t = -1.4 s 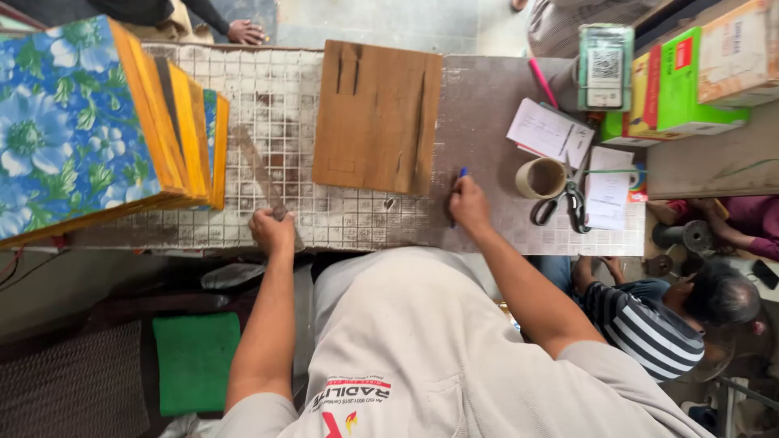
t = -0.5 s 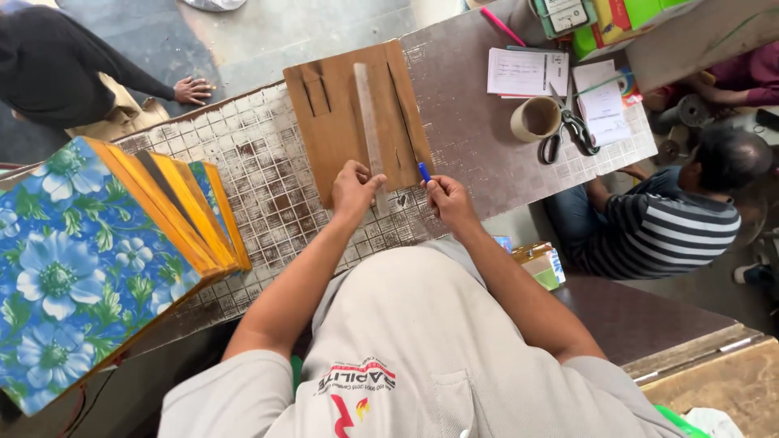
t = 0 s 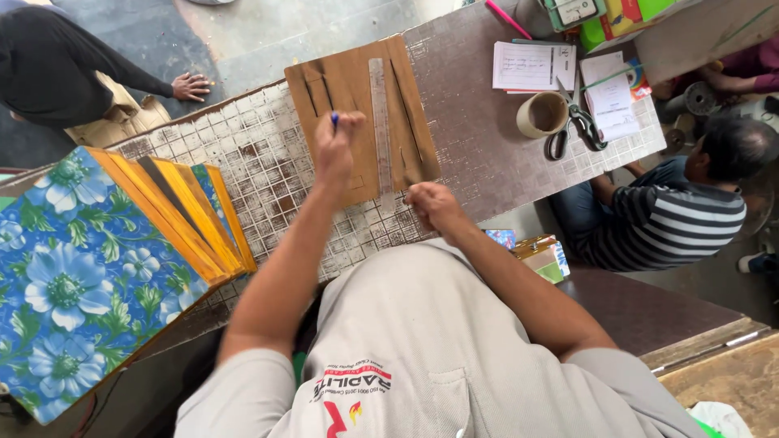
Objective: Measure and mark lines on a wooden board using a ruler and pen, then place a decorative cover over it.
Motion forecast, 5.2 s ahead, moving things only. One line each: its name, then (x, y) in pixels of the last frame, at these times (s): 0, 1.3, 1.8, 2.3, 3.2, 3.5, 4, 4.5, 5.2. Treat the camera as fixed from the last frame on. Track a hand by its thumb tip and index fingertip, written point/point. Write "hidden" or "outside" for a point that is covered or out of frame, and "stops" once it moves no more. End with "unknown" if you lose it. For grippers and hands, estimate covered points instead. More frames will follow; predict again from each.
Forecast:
steel ruler: (382, 131) (401, 145) (407, 138) stops
ballpoint pen: (416, 203) (492, 181) (451, 187) (449, 185) (450, 186) (448, 185) (442, 141) (413, 85) (418, 96)
left hand: (344, 113)/(356, 120) (411, 192)/(393, 135) (417, 192)/(394, 134) (418, 191)/(394, 133) stops
right hand: (414, 184)/(413, 197) (480, 165)/(470, 164) (438, 184)/(442, 181) (437, 182)/(441, 180) (439, 182)/(441, 180) (438, 181)/(441, 179) (426, 141)/(428, 139) (405, 81)/(408, 78) (410, 93)/(411, 93)

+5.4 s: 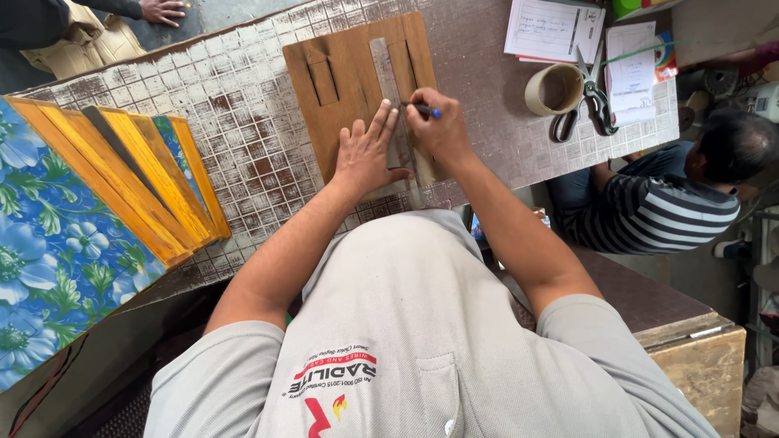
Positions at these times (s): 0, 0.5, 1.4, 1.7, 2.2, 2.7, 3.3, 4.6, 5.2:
steel ruler: (398, 123) (398, 123) (398, 123) (399, 125) (321, 152) (302, 154) (286, 155) (246, 149) (246, 149)
ballpoint pen: (422, 108) (436, 131) (440, 182) (459, 183) (459, 162) (461, 163) (462, 159) (486, 126) (408, 173)
left hand: (411, 183)/(390, 110) (412, 180)/(391, 111) (411, 178)/(390, 109) (410, 180)/(390, 110) (351, 194)/(307, 140) (311, 160)/(279, 145) (296, 163)/(299, 162) (360, 190)/(323, 172) (366, 206)/(319, 163)
right hand: (411, 105)/(414, 100) (426, 126)/(425, 120) (430, 180)/(432, 172) (446, 166)/(444, 156) (444, 169)/(452, 146) (447, 169)/(454, 145) (453, 167)/(454, 146) (477, 111)/(477, 105) (390, 167)/(394, 163)

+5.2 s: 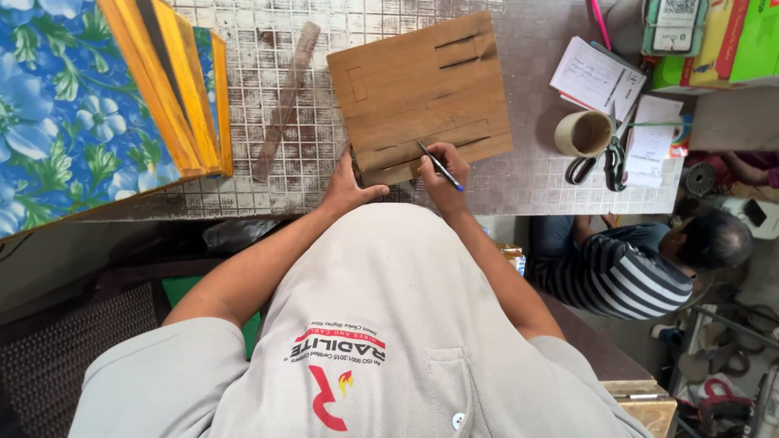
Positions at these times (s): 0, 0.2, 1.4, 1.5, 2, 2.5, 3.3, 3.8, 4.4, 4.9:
ballpoint pen: (441, 167) (445, 164) (452, 158) (451, 157) (455, 158) (457, 155) (460, 154) (464, 154) (474, 153) (476, 151)
right hand: (425, 156)/(429, 153) (427, 154)/(432, 153) (434, 147)/(439, 146) (433, 146)/(439, 145) (438, 145)/(442, 145) (441, 141)/(445, 143) (445, 141)/(448, 142) (449, 141)/(453, 143) (458, 142)/(460, 144) (459, 138)/(462, 140)

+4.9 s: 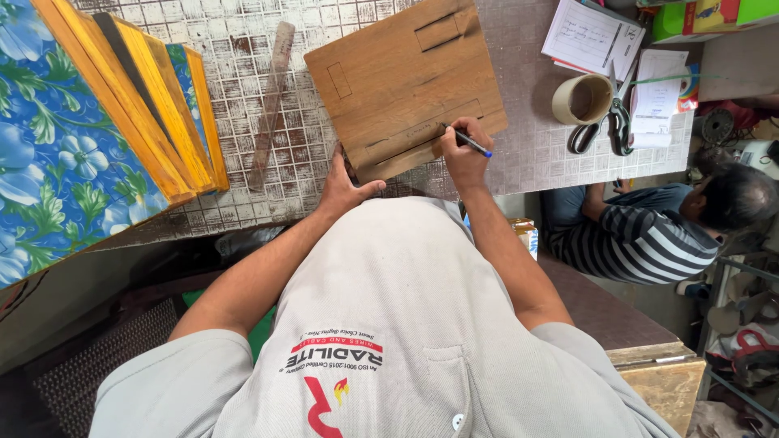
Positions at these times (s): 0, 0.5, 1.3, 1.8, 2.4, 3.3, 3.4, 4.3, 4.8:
ballpoint pen: (467, 140) (470, 137) (484, 134) (438, 162) (427, 153) (524, 126) (512, 120) (469, 78) (470, 78)
brown wooden board: (405, 90) (405, 90) (405, 90) (405, 90) (405, 90) (404, 107) (403, 109) (410, 107) (409, 106)
left hand: (385, 185)/(339, 139) (386, 185)/(341, 139) (386, 186)/(342, 138) (389, 184)/(343, 136) (389, 185)/(343, 136) (355, 163)/(330, 132) stops
right hand: (450, 127)/(453, 128) (453, 124)/(455, 126) (468, 121)/(468, 124) (418, 152)/(422, 149) (408, 144)/(412, 143) (511, 108)/(514, 107) (501, 104)/(503, 102) (449, 67)/(453, 66) (453, 66)/(455, 66)

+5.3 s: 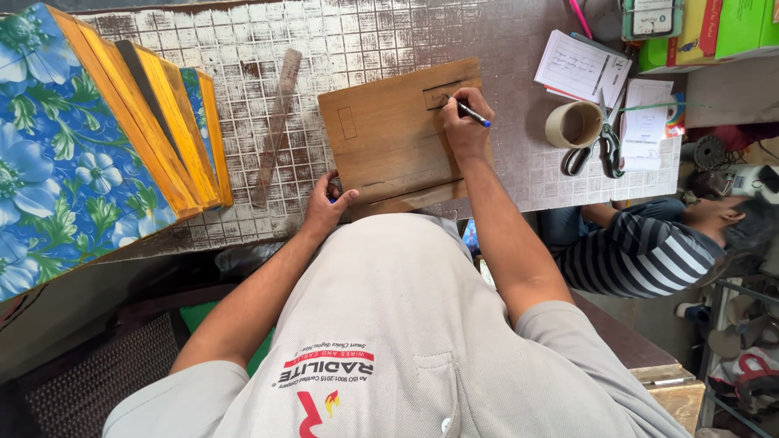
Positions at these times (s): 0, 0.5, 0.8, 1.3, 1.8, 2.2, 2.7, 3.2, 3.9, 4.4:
ballpoint pen: (467, 111) (473, 107) (469, 113) (472, 112) (484, 110) (483, 109) (487, 108) (405, 132) (389, 121) (392, 130)
brown wooden board: (405, 139) (405, 139) (405, 139) (405, 139) (405, 139) (405, 139) (405, 139) (422, 125) (427, 142) (427, 142)
left hand: (358, 192)/(338, 171) (358, 192)/(340, 171) (358, 191)/(340, 170) (358, 192)/(339, 170) (358, 191)/(340, 170) (358, 191)/(339, 171) (357, 191)/(337, 169) (371, 185)/(353, 159) (370, 190)/(355, 160) (367, 190)/(349, 166)
right hand: (452, 97)/(454, 98) (457, 94)/(458, 94) (449, 104)/(452, 104) (454, 100)/(456, 102) (467, 96)/(468, 97) (463, 95)/(464, 97) (472, 97)/(472, 99) (386, 123)/(391, 120) (371, 114)/(375, 112) (374, 124)/(378, 122)

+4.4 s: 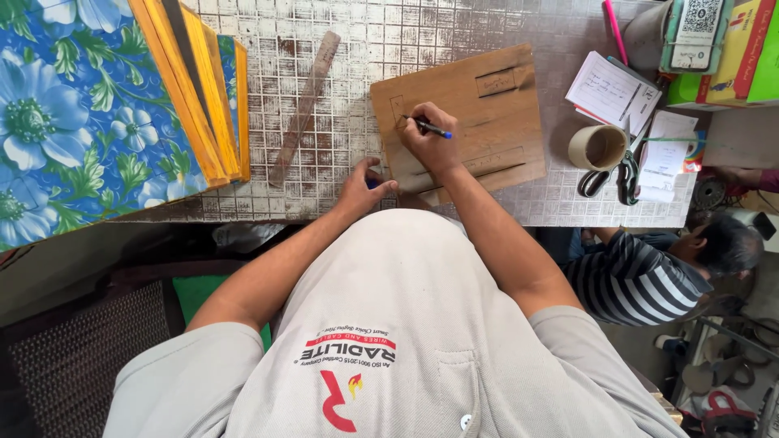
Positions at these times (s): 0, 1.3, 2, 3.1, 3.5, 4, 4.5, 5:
ballpoint pen: (427, 125) (395, 195) (368, 123) (580, 183) (601, 181) (495, 177) (495, 176) (504, 179)
blue and green floral board: (71, 117) (71, 117) (124, 134) (484, 113) (484, 109) stops
left hand: (394, 185)/(376, 160) outside (137, 258)/(117, 258) unknown
right hand: (411, 118)/(414, 116) (387, 188)/(379, 184) (334, 125)/(337, 110) (584, 153)/(579, 148) (593, 156)/(587, 156) (475, 166)/(480, 163) (477, 163)/(479, 161) (482, 161)/(485, 161)

